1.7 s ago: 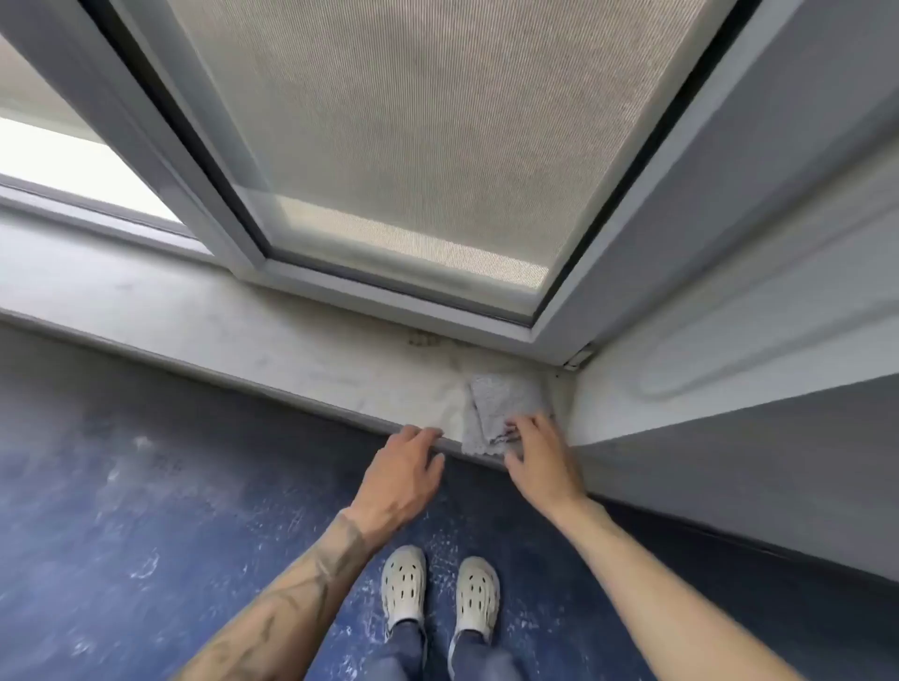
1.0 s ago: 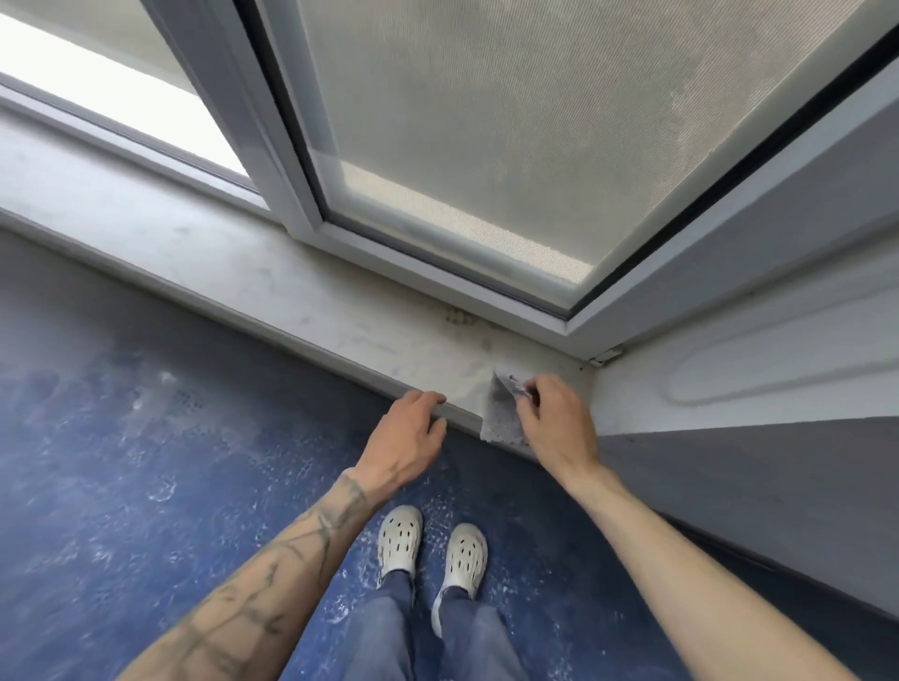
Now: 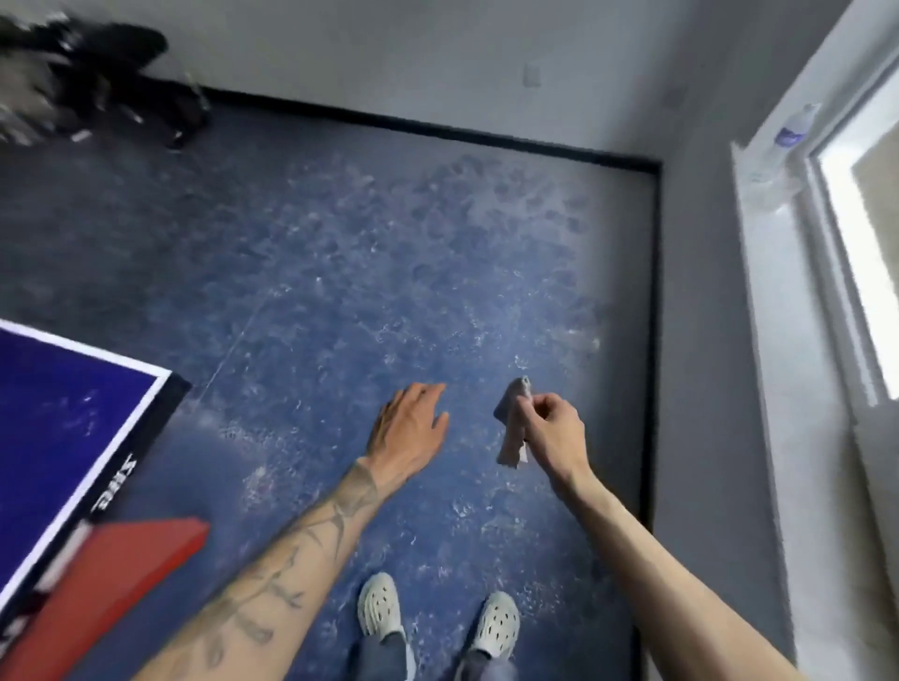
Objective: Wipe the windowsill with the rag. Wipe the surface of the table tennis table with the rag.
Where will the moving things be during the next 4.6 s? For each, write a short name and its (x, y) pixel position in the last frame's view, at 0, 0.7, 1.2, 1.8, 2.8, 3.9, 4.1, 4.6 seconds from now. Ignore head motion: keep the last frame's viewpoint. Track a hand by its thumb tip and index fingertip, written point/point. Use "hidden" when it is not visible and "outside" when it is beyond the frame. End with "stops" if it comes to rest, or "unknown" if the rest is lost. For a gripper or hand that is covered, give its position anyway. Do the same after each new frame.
light grey rag with scalloped edges: (514, 420) (89, 377) outside outside outside outside outside outside
left hand: (443, 413)/(436, 385) outside outside outside outside stops
right hand: (518, 388)/(521, 419) (85, 343)/(100, 366) outside outside outside outside outside outside

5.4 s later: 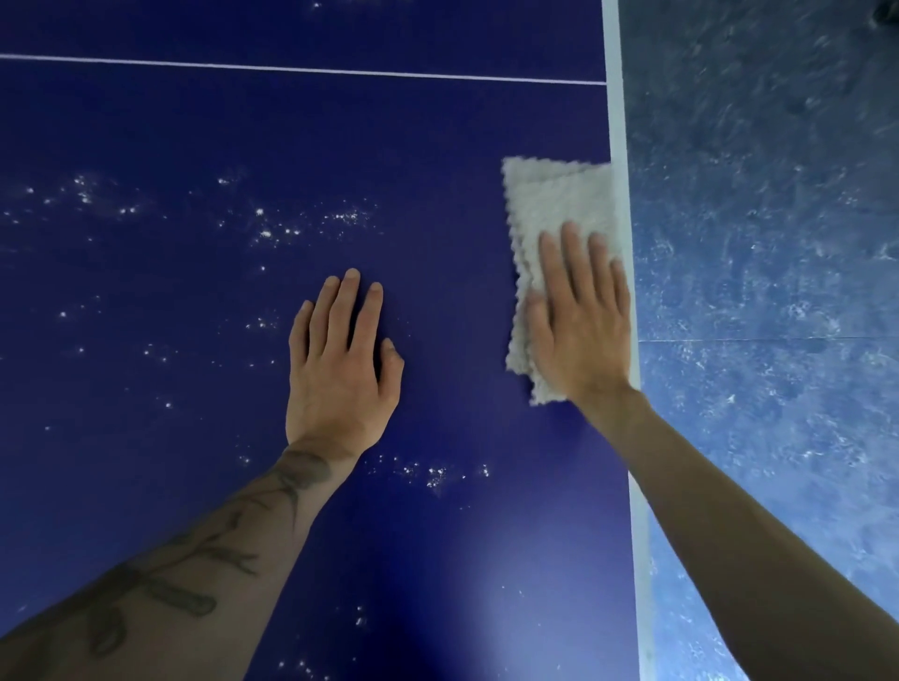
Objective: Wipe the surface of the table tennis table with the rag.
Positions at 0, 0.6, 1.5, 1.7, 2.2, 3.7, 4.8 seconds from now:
light grey rag with scalloped edges: (567, 277) (536, 276) (528, 332) (480, 410) (511, 428) (582, 468) (508, 473)
left hand: (379, 334)/(362, 282) (380, 336)/(364, 284) (334, 422)/(313, 369) (334, 421)/(313, 368) (334, 423)/(312, 369) (341, 528)/(322, 470) (340, 530)/(324, 472)
right hand: (538, 288)/(553, 231) (500, 284)/(529, 225) (490, 336)/(520, 280) (460, 426)/(464, 366) (489, 440)/(495, 381) (543, 467)/(562, 405) (466, 488)/(473, 421)

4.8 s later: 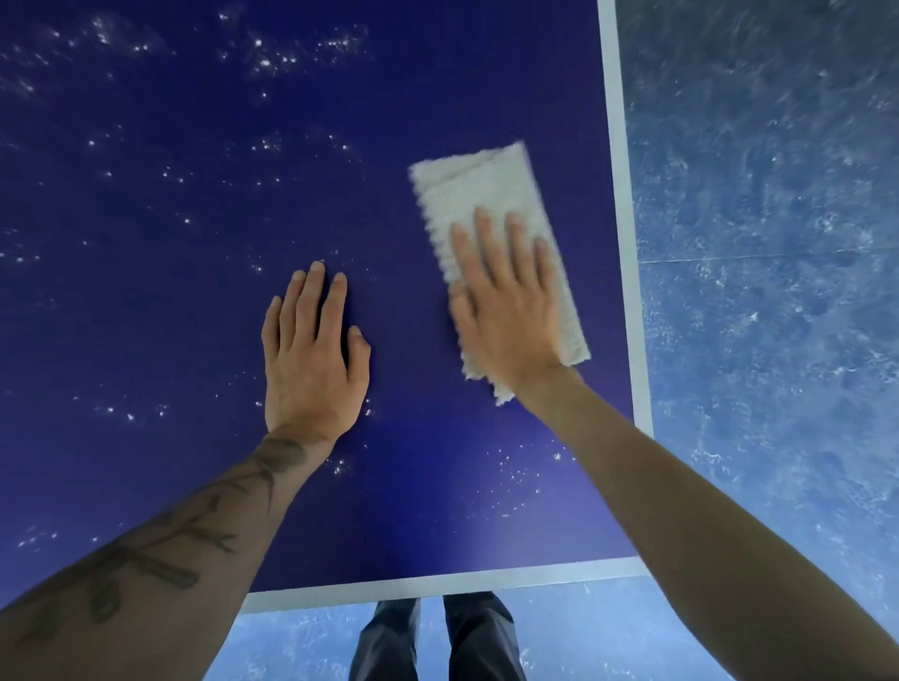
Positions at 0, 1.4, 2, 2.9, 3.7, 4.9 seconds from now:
light grey rag with scalloped edges: (500, 270) (518, 408) (553, 476) (501, 477) (422, 446) (376, 442)
left hand: (345, 325)/(328, 276) (349, 415)/(335, 362) (348, 417)/(334, 362) (348, 414)/(333, 362) (201, 392)/(196, 344) (182, 385)/(183, 335)
right hand: (460, 284)/(464, 222) (481, 418)/(491, 356) (526, 491)/(526, 431) (471, 500)/(472, 438) (382, 439)/(422, 383) (343, 443)/(366, 384)

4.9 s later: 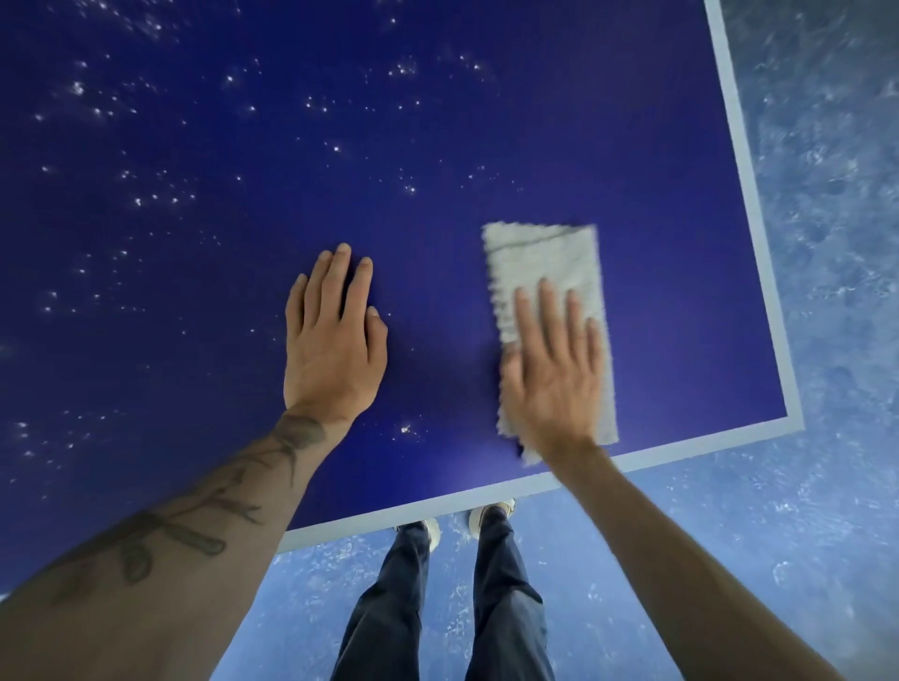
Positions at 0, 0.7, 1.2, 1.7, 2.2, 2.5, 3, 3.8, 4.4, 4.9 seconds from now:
light grey rag with scalloped edges: (551, 338) (493, 248) (459, 186) (433, 145) (424, 128) (508, 60) (489, 32) (466, 15) outside outside
left hand: (363, 304)/(354, 257) (364, 305)/(354, 257) (320, 187)/(293, 143) (315, 185)/(288, 135) (314, 185)/(289, 138) (316, 185)/(290, 140) (299, 122)/(265, 70) stops
right hand: (517, 344)/(531, 288) (456, 249)/(478, 194) (421, 192)/(436, 131) (399, 159)/(404, 97) (392, 145)/(390, 84) (474, 57)/(491, 1) (454, 30)/outside (435, 23)/outside outside outside

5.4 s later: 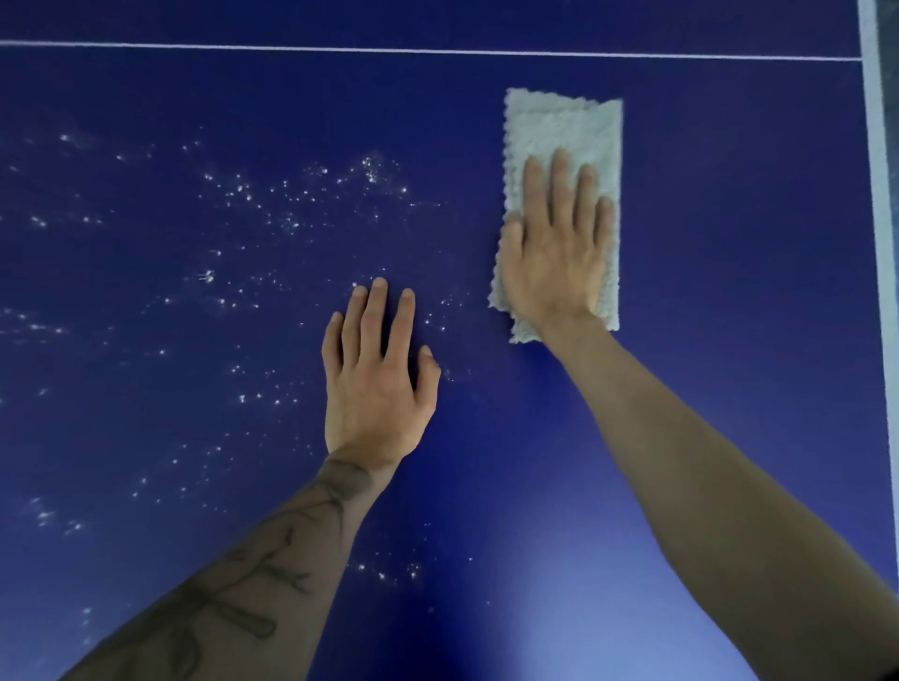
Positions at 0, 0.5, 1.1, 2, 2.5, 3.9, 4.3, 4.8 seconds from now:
light grey rag with scalloped edges: (560, 215) (494, 222) (339, 203) (366, 238) (361, 277) (319, 413) (355, 404) (379, 420)
left hand: (415, 344)/(395, 289) (245, 331)/(225, 281) (225, 321)/(204, 270) (227, 322)/(206, 271) (225, 323)/(205, 272) (204, 437)/(186, 381) stops
right hand: (521, 215)/(545, 157) (453, 214)/(484, 159) (301, 210)/(312, 148) (330, 250)/(336, 184) (328, 293)/(332, 230) (285, 425)/(295, 358) (313, 407)/(337, 342) (339, 427)/(357, 358)

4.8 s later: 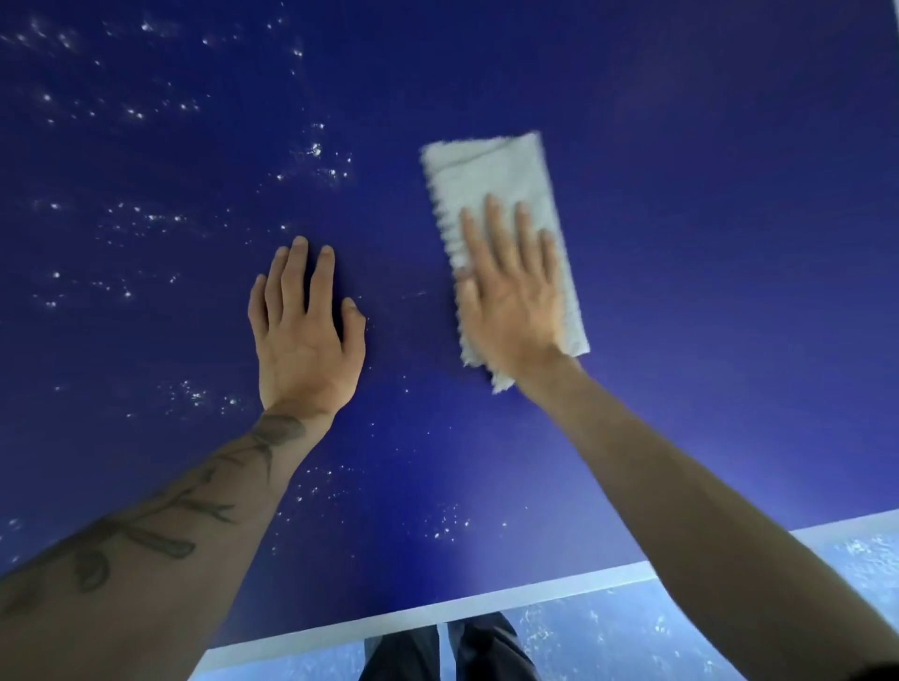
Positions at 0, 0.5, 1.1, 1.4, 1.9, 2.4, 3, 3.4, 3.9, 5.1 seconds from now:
light grey rag with scalloped edges: (504, 258) (479, 300) (533, 406) (578, 344) (588, 392) (565, 446) (479, 501) (411, 506) (394, 517) (414, 400)
left hand: (338, 297)/(313, 248) (340, 299)/(316, 249) (371, 421)/(350, 367) (371, 420)/(351, 368) (371, 420)/(350, 369) (369, 422)/(350, 371) (313, 436)/(295, 384) (254, 448)/(235, 394) (252, 445)/(231, 394) (155, 377)/(134, 324)
right hand: (469, 269)/(474, 204) (449, 320)/(443, 256) (514, 427)/(493, 372) (540, 350)/(546, 288) (549, 400)/(557, 339) (528, 453)/(539, 389) (453, 519)/(452, 456) (381, 524)/(382, 458) (367, 534)/(366, 468) (378, 402)/(407, 347)

